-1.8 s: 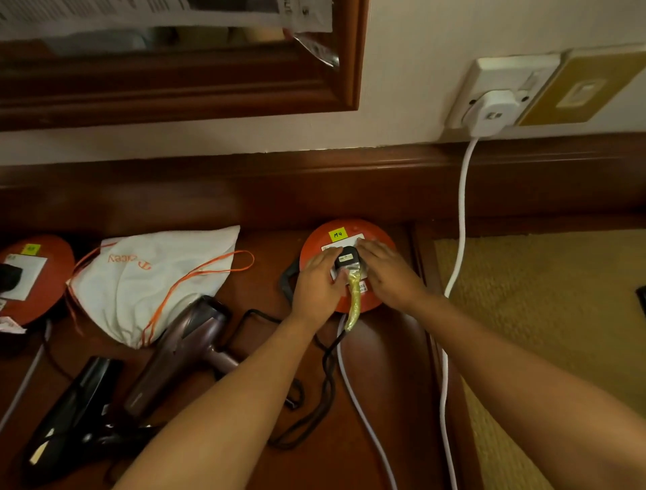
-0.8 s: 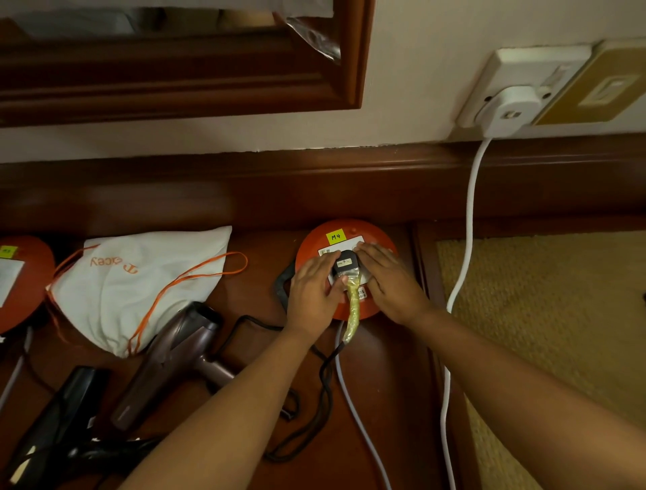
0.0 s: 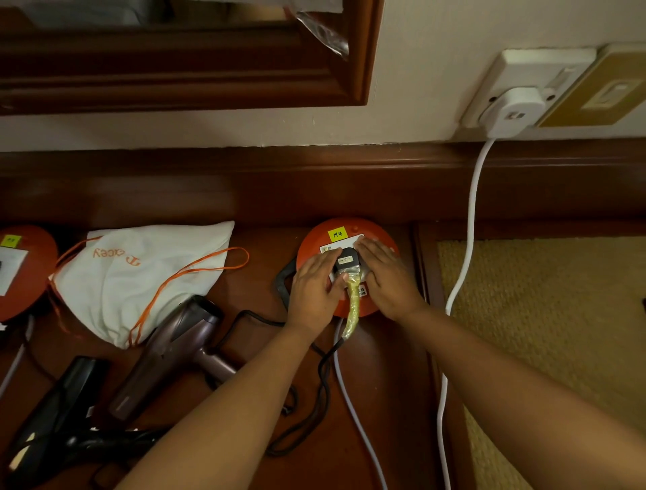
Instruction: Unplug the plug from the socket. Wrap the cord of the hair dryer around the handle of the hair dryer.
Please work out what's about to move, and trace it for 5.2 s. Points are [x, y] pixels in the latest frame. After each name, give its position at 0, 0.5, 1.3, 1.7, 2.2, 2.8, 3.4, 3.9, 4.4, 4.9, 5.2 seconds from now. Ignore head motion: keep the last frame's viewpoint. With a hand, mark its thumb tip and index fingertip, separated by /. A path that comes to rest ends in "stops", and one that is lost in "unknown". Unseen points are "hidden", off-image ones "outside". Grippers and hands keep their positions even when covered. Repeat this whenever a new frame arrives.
metallic mauve hair dryer: [174, 347] [174, 347] [174, 347] [174, 347] [174, 347] [174, 347] [174, 347] [148, 359] [154, 362] [138, 369] [115, 368]
black plug with yellow tape: [347, 261] [346, 263] [342, 263] [341, 263] [341, 263] [346, 260] [370, 298] [353, 372] [376, 347] stops
black hair dryer cord: [316, 416] [316, 416] [316, 416] [316, 416] [316, 416] [316, 416] [316, 416] [316, 416] [301, 418] [290, 393] [287, 390]
left hand: [347, 272]/[337, 251] [337, 276]/[331, 245] [335, 294]/[325, 239] [335, 295]/[324, 239] [334, 296]/[323, 240] [334, 295]/[323, 240] [321, 301]/[320, 262] [210, 381]/[228, 354] [222, 385]/[244, 357] [219, 398]/[241, 365] [210, 388]/[235, 352]
right hand: [369, 267]/[357, 240] [353, 262]/[354, 241] [334, 276]/[349, 241] [338, 273]/[351, 241] [339, 270]/[352, 241] [340, 272]/[353, 242] [361, 302]/[380, 271] [358, 377]/[368, 355] [275, 405]/[277, 422] [230, 412]/[228, 454] [245, 427]/[233, 432]

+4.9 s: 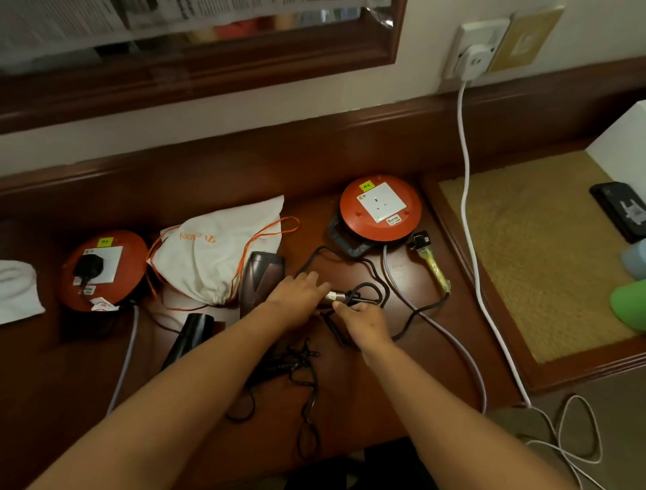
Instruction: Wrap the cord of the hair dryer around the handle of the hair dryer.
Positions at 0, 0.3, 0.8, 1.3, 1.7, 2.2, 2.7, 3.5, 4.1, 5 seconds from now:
metallic mauve hair dryer: [259, 287] [253, 276] [242, 278] [244, 258] [248, 246] [264, 240] [281, 228] [275, 204] [275, 214] [274, 224]
black hair dryer cord: [353, 328] [353, 322] [358, 338] [355, 327] [345, 294] [372, 323] [383, 328] [386, 355] [394, 350] [389, 373]
left hand: [318, 306]/[327, 281] [316, 290]/[327, 261] [317, 278]/[318, 249] [349, 257]/[319, 248] [361, 240]/[323, 236] [383, 219]/[338, 229] [403, 215]/[354, 223] [399, 238]/[352, 223] [403, 234]/[359, 225] [398, 212]/[349, 218]
right hand: [336, 301]/[347, 320] [355, 298]/[349, 300] [409, 293]/[396, 293] [401, 236]/[393, 247] [392, 235]/[386, 237] [417, 228]/[396, 251] [429, 226]/[405, 242] [421, 242]/[422, 248] [429, 221]/[429, 222] [420, 245]/[410, 260]

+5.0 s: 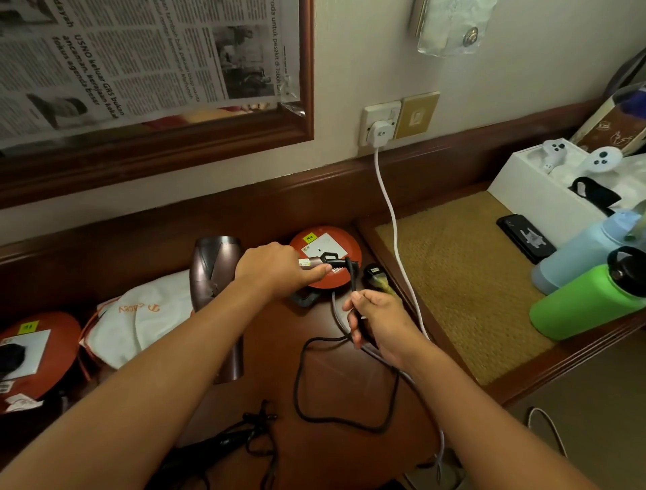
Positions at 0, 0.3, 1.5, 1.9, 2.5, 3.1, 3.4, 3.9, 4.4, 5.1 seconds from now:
metallic mauve hair dryer: [217, 288] [217, 283] [203, 276] [203, 282] [206, 301] [208, 295] [205, 294] [201, 286] [205, 290] [204, 301]
black hair dryer cord: [353, 422] [351, 425] [357, 429] [379, 398] [357, 428] [372, 407] [369, 386] [380, 368] [391, 344] [345, 401]
left hand: [330, 266]/[288, 276] [330, 259]/[286, 272] [329, 284]/[287, 278] [328, 283]/[283, 283] [325, 274]/[280, 289] [327, 269]/[283, 285] [324, 270]/[283, 285] [321, 280]/[280, 285] [325, 288]/[282, 290] [318, 278]/[277, 289]
right hand: [353, 294]/[344, 310] [345, 290]/[338, 309] [352, 265]/[355, 262] [346, 257]/[348, 260] [344, 306]/[331, 304] [341, 287]/[344, 319] [343, 285]/[343, 284] [339, 265]/[351, 259] [332, 256]/[331, 257] [334, 304]/[323, 286]

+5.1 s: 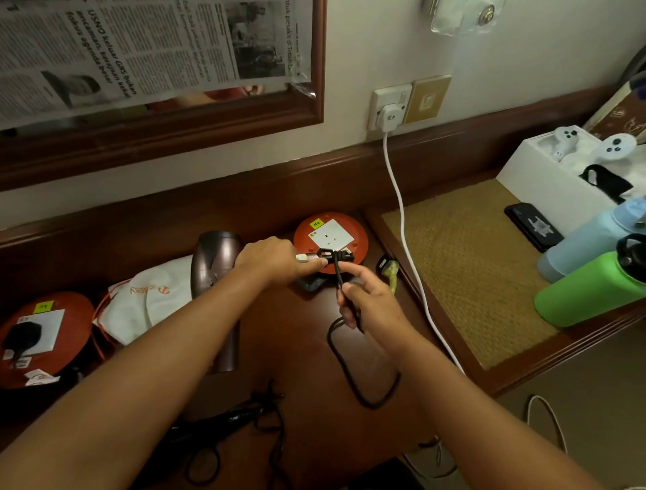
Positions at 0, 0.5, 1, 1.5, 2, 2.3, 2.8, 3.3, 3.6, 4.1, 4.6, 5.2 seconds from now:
metallic mauve hair dryer: [216, 281] [220, 279] [218, 279] [223, 279] [226, 288] [221, 280] [228, 279] [220, 276] [221, 273] [222, 275] [224, 280] [233, 289]
black hair dryer cord: [353, 379] [384, 362] [387, 333] [389, 334] [391, 334] [372, 341] [376, 352] [374, 331] [380, 324] [381, 317] [377, 326] [379, 344]
left hand: [327, 260]/[286, 272] [333, 257]/[291, 270] [330, 266]/[292, 275] [337, 276]/[301, 275] [329, 267]/[299, 275] [326, 258]/[296, 265] [328, 254]/[298, 266] [321, 245]/[292, 260] [326, 262]/[295, 268] [326, 269]/[296, 272] [329, 269]/[299, 273] [336, 268]/[306, 273]
right hand: [343, 286]/[332, 268] [340, 279]/[341, 311] [360, 259]/[356, 267] [349, 244]/[357, 243] [346, 241]/[346, 244] [349, 271]/[335, 253] [338, 281]/[329, 302] [339, 260]/[339, 274] [354, 251]/[359, 258] [342, 235]/[355, 242] [363, 267]/[345, 268] [341, 285]/[329, 302]

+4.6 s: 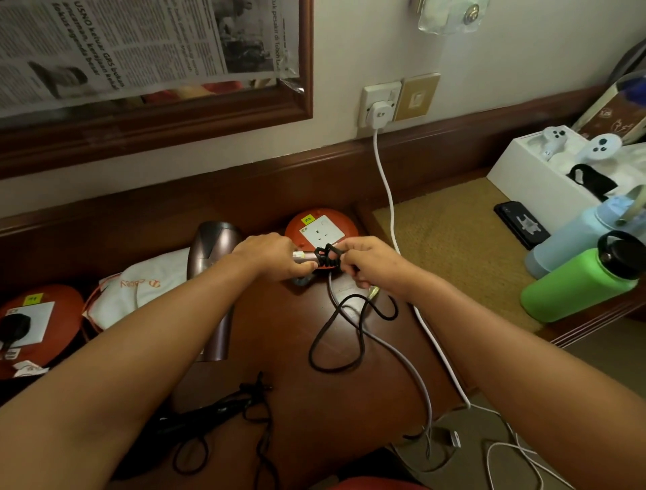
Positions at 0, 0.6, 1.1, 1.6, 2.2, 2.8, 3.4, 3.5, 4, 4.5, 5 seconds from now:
metallic mauve hair dryer: [212, 272] [221, 281] [219, 270] [218, 265] [216, 272] [229, 274] [195, 270] [186, 270] [179, 277] [199, 289] [195, 292]
black hair dryer cord: [361, 318] [364, 335] [363, 337] [371, 323] [348, 315] [344, 327] [342, 320] [340, 316] [329, 268] [332, 289] [315, 257]
left hand: [316, 263]/[286, 267] [323, 261]/[294, 266] [321, 254]/[291, 259] [325, 276]/[299, 263] [313, 275]/[290, 265] [321, 269]/[301, 260] [299, 263]/[280, 253] [294, 268]/[274, 258] [287, 285]/[272, 270] [295, 299]/[281, 288] [291, 278]/[272, 270]
right hand: [348, 261]/[331, 261] [327, 278]/[315, 295] [335, 270]/[339, 280] [346, 255]/[359, 266] [332, 251]/[351, 265] [332, 288]/[326, 300] [311, 272]/[309, 290] [308, 274]/[309, 283] [318, 250]/[345, 247] [311, 254]/[339, 260] [318, 294]/[306, 272]

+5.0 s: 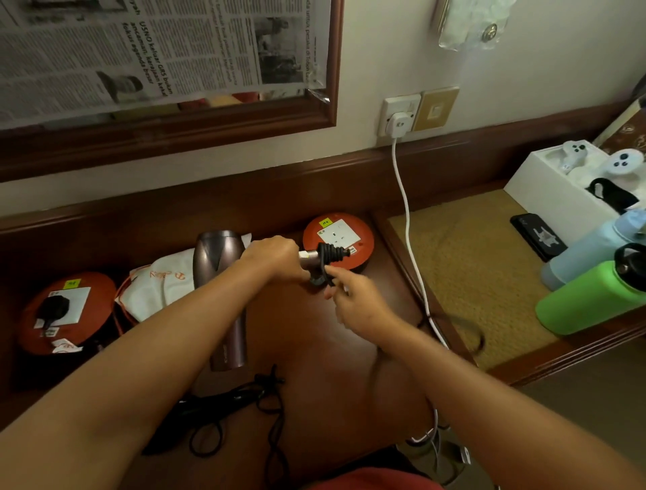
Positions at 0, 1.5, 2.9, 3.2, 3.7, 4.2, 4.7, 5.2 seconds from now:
metallic mauve hair dryer: [221, 281] [202, 273] [199, 272] [192, 275] [189, 279] [198, 277] [206, 273] [227, 268]
black hair dryer cord: [333, 254] [330, 268] [329, 253] [326, 267] [299, 261] [312, 244] [318, 235] [341, 239]
left hand: [310, 273]/[292, 265] [297, 283]/[284, 274] [298, 272]/[283, 267] [293, 285]/[280, 277] [286, 277]/[268, 272] [293, 263]/[274, 260] [298, 256]/[280, 253] [319, 259]/[303, 253]
right hand: [334, 288]/[324, 268] [315, 246]/[320, 246] [317, 273]/[318, 278] [314, 255]/[322, 258] [307, 261]/[304, 267] [298, 268]/[294, 275] [312, 276]/[304, 289] [329, 259]/[340, 264]

